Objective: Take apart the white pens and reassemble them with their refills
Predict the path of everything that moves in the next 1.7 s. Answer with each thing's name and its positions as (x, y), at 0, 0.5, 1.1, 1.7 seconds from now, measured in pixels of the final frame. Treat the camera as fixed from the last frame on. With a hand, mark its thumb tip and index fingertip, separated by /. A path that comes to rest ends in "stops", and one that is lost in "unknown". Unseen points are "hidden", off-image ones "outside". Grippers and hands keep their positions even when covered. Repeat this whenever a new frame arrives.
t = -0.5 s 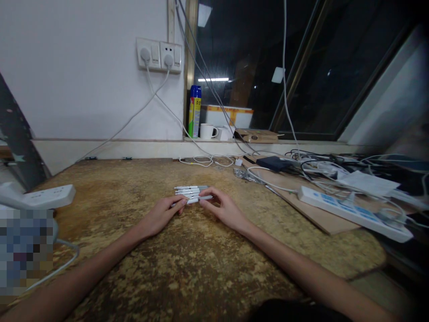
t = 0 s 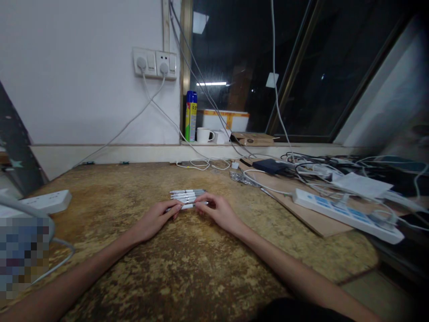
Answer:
translucent gray pen cap: (201, 204) (202, 202) (203, 195) (214, 187)
left hand: (183, 207)/(177, 219) (182, 205)/(175, 219) (182, 207)/(186, 206) (179, 206)/(181, 207)
right hand: (197, 205)/(195, 203) (197, 203)/(196, 202) (199, 196)/(198, 194) (211, 187)/(209, 187)

